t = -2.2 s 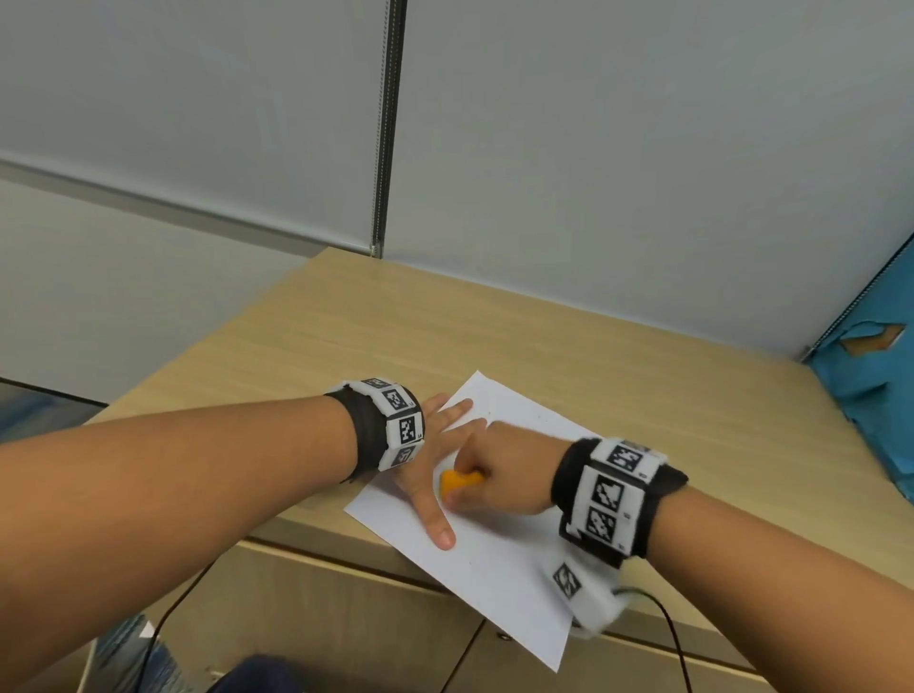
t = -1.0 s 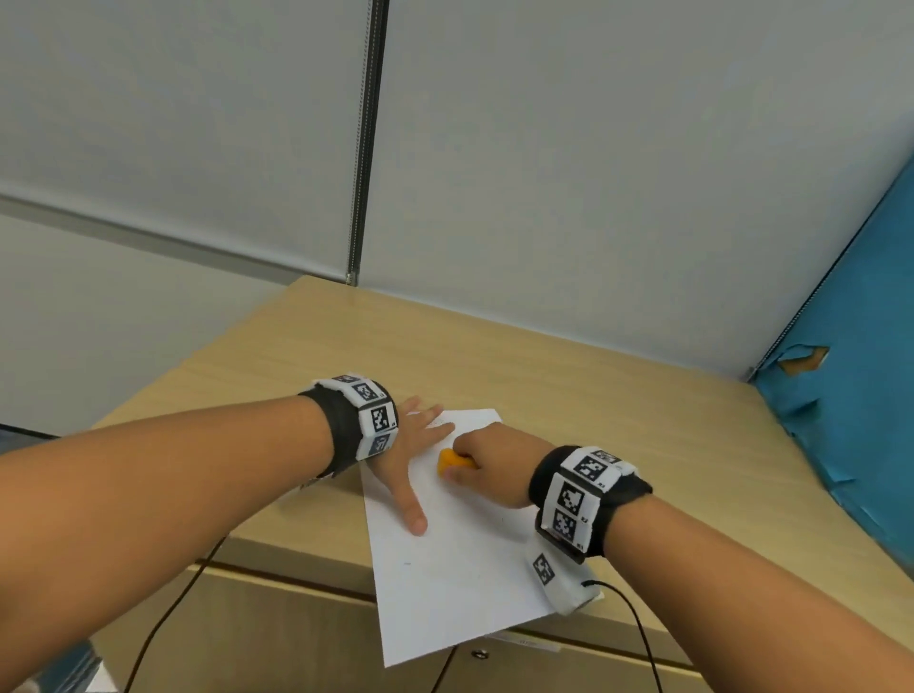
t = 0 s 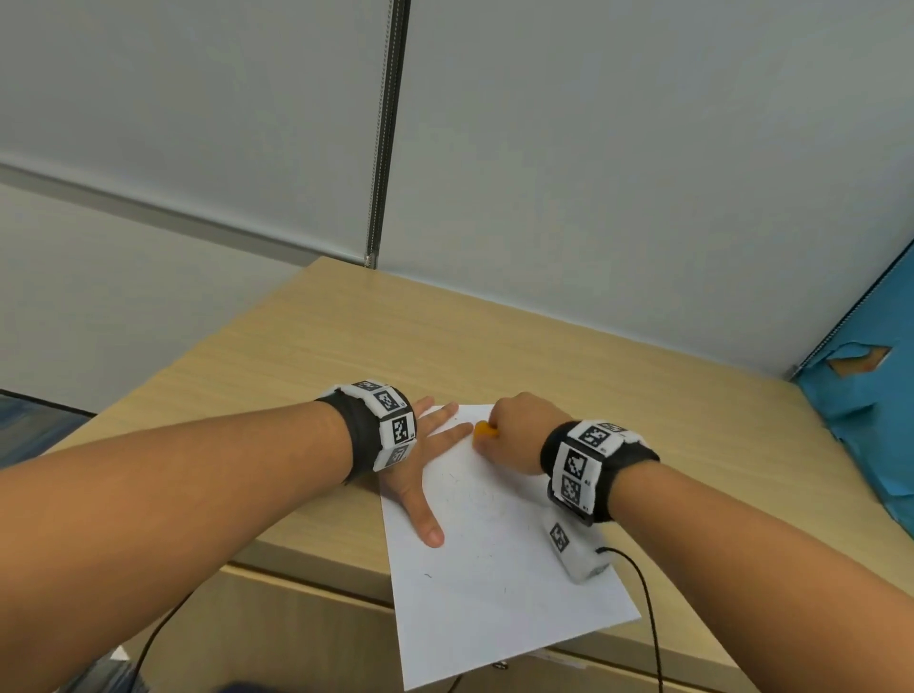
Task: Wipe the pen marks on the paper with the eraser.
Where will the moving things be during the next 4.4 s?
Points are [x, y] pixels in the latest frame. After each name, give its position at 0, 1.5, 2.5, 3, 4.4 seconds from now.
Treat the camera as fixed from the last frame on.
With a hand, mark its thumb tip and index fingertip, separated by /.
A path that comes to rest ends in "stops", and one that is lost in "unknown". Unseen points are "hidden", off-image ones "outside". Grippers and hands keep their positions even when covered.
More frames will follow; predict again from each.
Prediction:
orange bone-shaped eraser: [486, 430] [447, 494] [533, 475] [495, 460] [473, 474]
left hand: [432, 539]/[464, 420] [431, 551]/[473, 436] [469, 557]/[457, 434] [443, 548]/[460, 422] [434, 548]/[468, 427]
right hand: [474, 432]/[499, 450] [440, 500]/[467, 509] [530, 474]/[560, 496] [487, 462]/[515, 472] [464, 480]/[502, 492]

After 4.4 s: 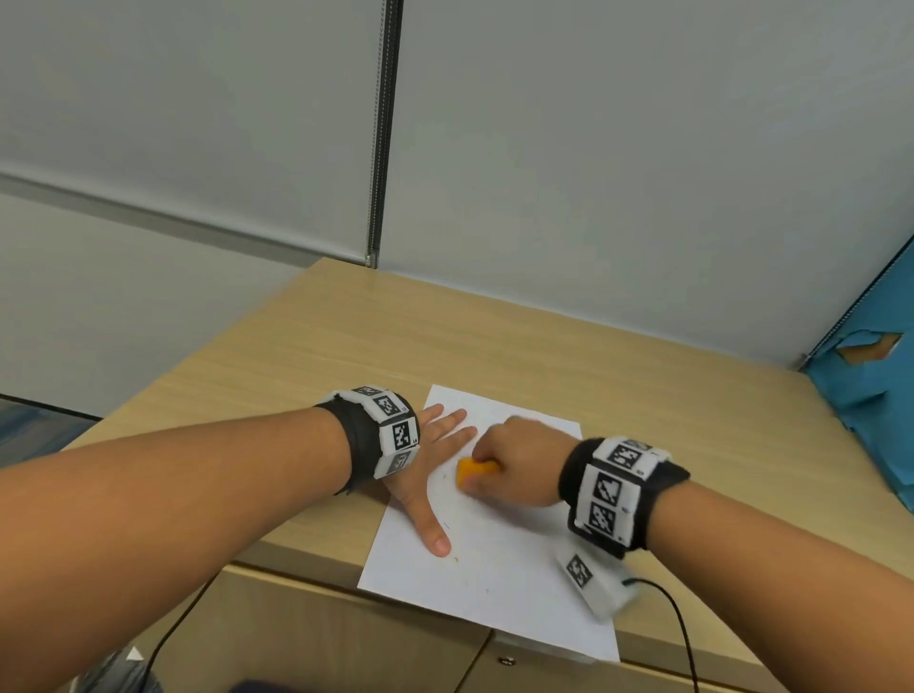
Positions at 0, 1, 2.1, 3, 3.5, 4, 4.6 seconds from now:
orange bone-shaped eraser: [474, 470] [501, 436] [472, 443] [474, 442] [536, 467] [511, 459] [462, 484]
left hand: [436, 545]/[469, 423] [453, 588]/[440, 483] [439, 524]/[475, 428] [443, 523]/[473, 426] [483, 554]/[450, 446] [441, 546]/[479, 428] [428, 550]/[475, 435]
right hand: [465, 476]/[503, 487] [500, 430]/[528, 450] [464, 452]/[488, 458] [464, 446]/[497, 460] [534, 460]/[563, 489] [504, 455]/[532, 475] [456, 486]/[488, 499]

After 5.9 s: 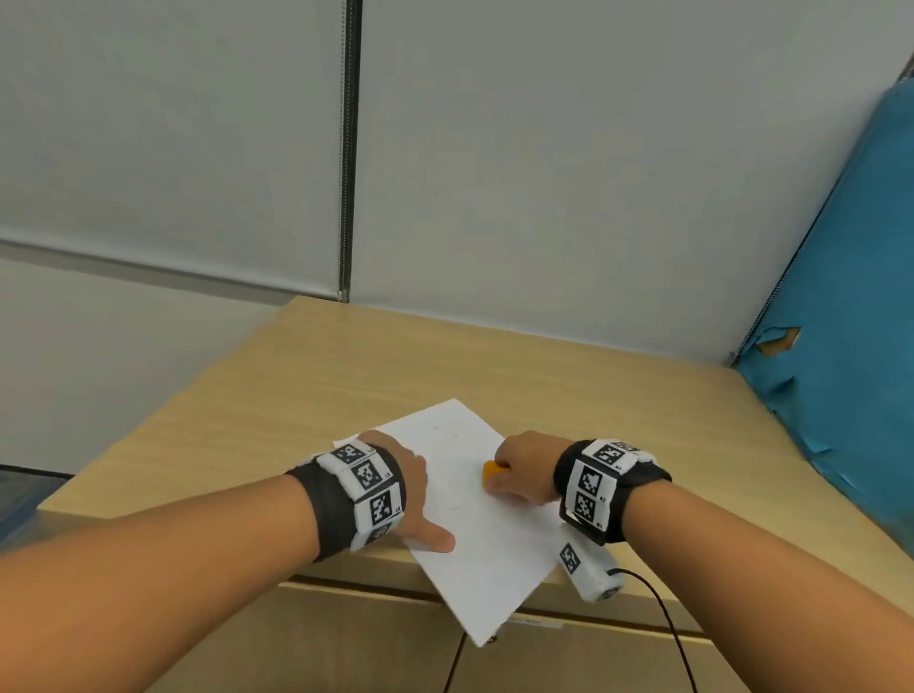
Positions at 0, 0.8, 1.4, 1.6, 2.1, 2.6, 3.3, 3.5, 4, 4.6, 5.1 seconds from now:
orange bone-shaped eraser: [493, 470] [454, 448] [449, 442] [440, 474] [443, 476] [459, 443] [460, 466] [466, 447] [459, 464] [475, 457] [465, 491]
left hand: [461, 540]/[418, 467] [425, 529]/[453, 443] [423, 528]/[454, 435] [425, 526]/[453, 439] [425, 528]/[453, 430] [425, 529]/[456, 430] [427, 526]/[453, 427] [426, 527]/[453, 428] [425, 526]/[452, 427] [427, 527]/[453, 428] [444, 537]/[476, 441]
right hand: [493, 475]/[519, 490] [446, 452]/[465, 454] [440, 451]/[458, 455] [431, 479]/[450, 484] [437, 479]/[466, 480] [449, 455]/[471, 461] [449, 475]/[481, 474] [451, 458]/[480, 466] [454, 472]/[482, 476] [468, 461]/[493, 470] [456, 497]/[486, 503]

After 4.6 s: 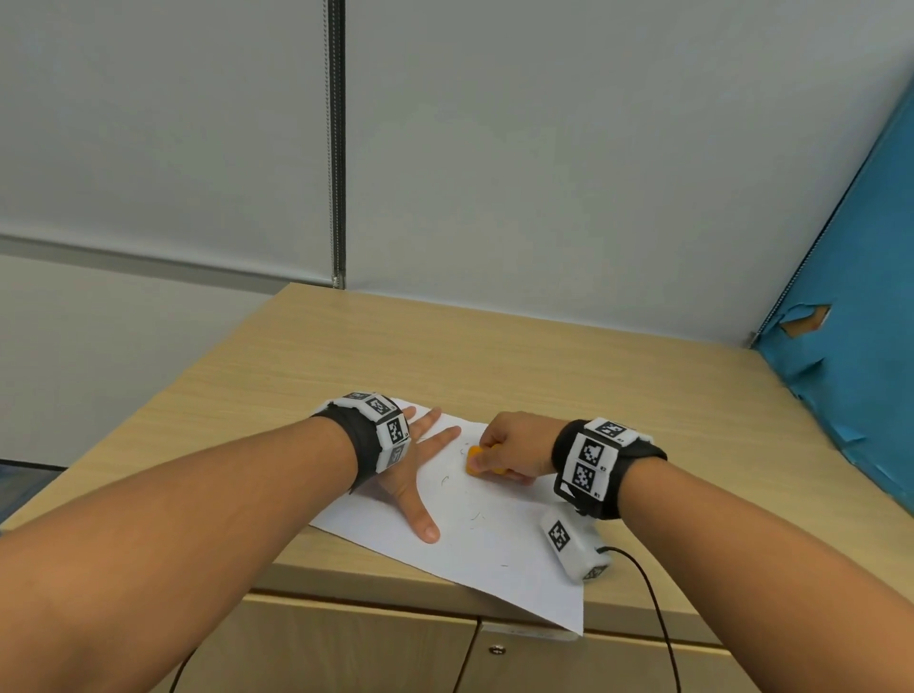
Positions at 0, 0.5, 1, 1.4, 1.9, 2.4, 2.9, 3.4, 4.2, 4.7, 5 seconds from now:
orange bone-shaped eraser: [477, 459] [468, 498] [476, 465] [484, 489] [490, 478] [487, 459] [472, 453] [468, 440] [487, 472] [454, 477] [456, 486]
left hand: [426, 536]/[454, 425] [445, 548]/[478, 439] [447, 548]/[479, 437] [452, 548]/[480, 435] [452, 547]/[479, 435] [454, 547]/[481, 435] [448, 547]/[479, 433] [450, 547]/[477, 430] [447, 539]/[467, 428] [430, 541]/[449, 435] [429, 542]/[450, 433]
right hand: [469, 463]/[497, 473] [457, 505]/[490, 510] [462, 481]/[490, 486] [472, 494]/[507, 501] [479, 484]/[509, 494] [477, 471]/[504, 481] [466, 463]/[486, 478] [464, 451]/[483, 468] [481, 469]/[508, 488] [449, 465]/[472, 481] [456, 471]/[482, 487]

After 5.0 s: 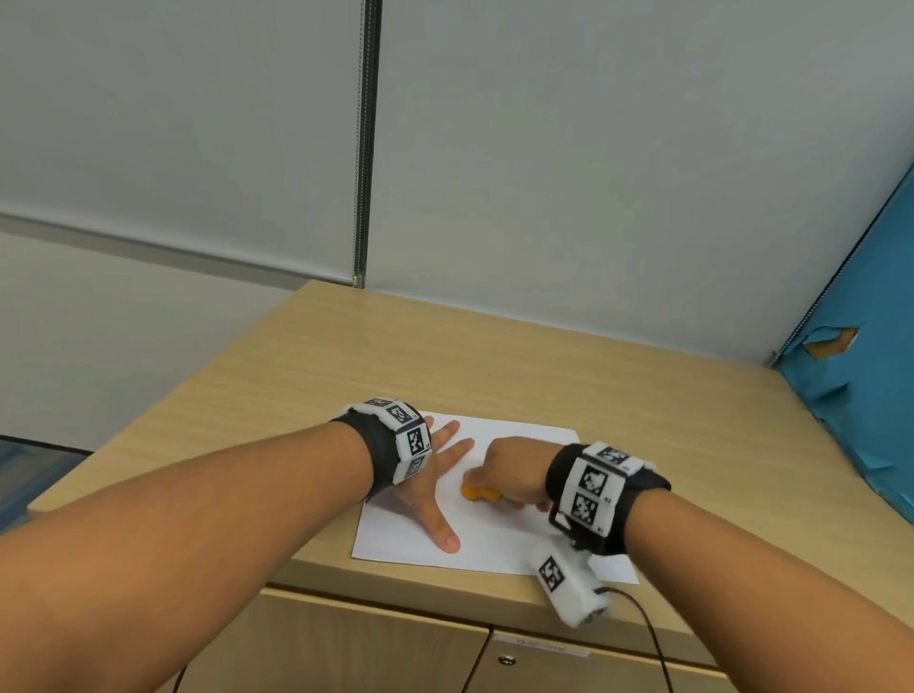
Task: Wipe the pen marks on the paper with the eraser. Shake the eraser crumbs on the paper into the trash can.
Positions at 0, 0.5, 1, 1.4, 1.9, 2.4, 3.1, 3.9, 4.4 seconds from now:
white sheet of paper: [488, 494] [488, 494] [488, 494] [488, 494] [488, 494] [488, 494] [355, 575] [257, 646] [328, 631]
orange bone-shaped eraser: [478, 492] [518, 464] [573, 456] [552, 456] [587, 468] [616, 499] [661, 548] stops
left hand: [446, 545]/[468, 437] [446, 544]/[467, 437] [449, 545]/[468, 437] [433, 561]/[449, 444] [457, 472]/[470, 451] [424, 449]/[450, 450] [222, 559]/[222, 509] [133, 631]/[167, 550] [201, 605]/[226, 530]
right hand: [475, 475]/[501, 493] [504, 452]/[526, 474] [559, 449]/[578, 475] [543, 469]/[533, 470] [577, 469]/[559, 448] [611, 523]/[602, 485] [473, 592]/[482, 529] [458, 602]/[458, 590] [471, 609]/[453, 587]

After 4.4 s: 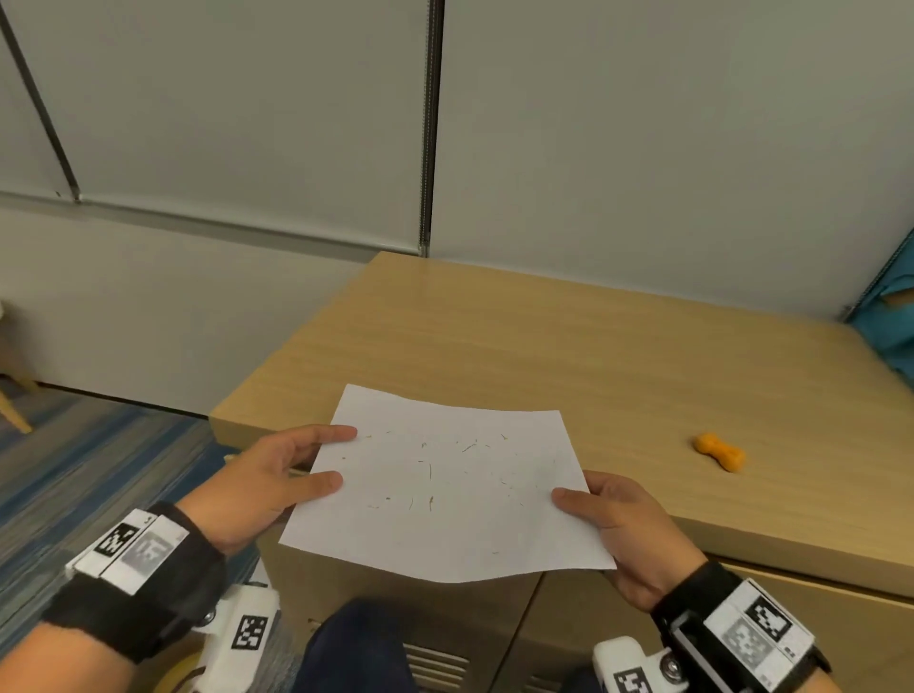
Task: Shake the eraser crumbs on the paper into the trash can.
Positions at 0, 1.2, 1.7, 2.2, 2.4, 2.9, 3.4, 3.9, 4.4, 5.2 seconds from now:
white sheet of paper: [451, 483] [267, 556] [104, 605] [150, 633] [159, 632] [158, 628] [162, 626] [173, 627] [181, 626] [169, 622]
left hand: [347, 477]/[356, 430] [158, 608]/[182, 535] outside outside [150, 669]/[165, 649] [191, 674]/[179, 650] [203, 666]/[188, 643] [173, 681]/[157, 670] [211, 672]/[214, 629] [208, 667]/[205, 638]
right hand: [551, 493]/[534, 481] [409, 551]/[386, 517] [244, 601]/[229, 587] [234, 657]/[227, 643] [236, 663]/[231, 644] [231, 666]/[219, 640] [231, 666]/[215, 641] [237, 661]/[228, 644] [240, 655]/[235, 641] [227, 661]/[214, 643]

